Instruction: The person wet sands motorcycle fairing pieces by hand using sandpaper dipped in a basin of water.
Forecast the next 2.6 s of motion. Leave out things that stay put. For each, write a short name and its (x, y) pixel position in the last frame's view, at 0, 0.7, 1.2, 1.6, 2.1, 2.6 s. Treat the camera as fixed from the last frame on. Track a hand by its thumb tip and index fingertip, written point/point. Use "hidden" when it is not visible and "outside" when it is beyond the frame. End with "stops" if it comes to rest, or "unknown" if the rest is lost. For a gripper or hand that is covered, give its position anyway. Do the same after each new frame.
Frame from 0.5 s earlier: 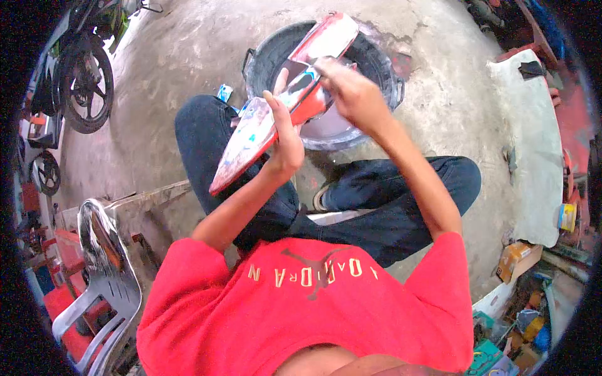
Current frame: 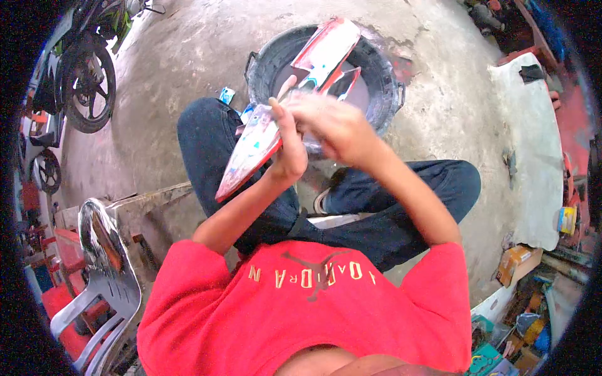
small dark piece of sandpaper: (313, 85) (295, 91) (296, 94) (312, 89) (330, 83) (300, 136)
left hand: (271, 106)/(296, 80) (266, 102)/(292, 78) (263, 99)/(291, 74) (259, 100)/(288, 74) (259, 103)/(290, 78) (260, 105)/(292, 75)
right hand: (316, 124)/(295, 108) (314, 112)/(302, 92) (316, 117)/(299, 96) (312, 131)/(295, 110) (335, 94)/(320, 73) (307, 139)/(287, 115)

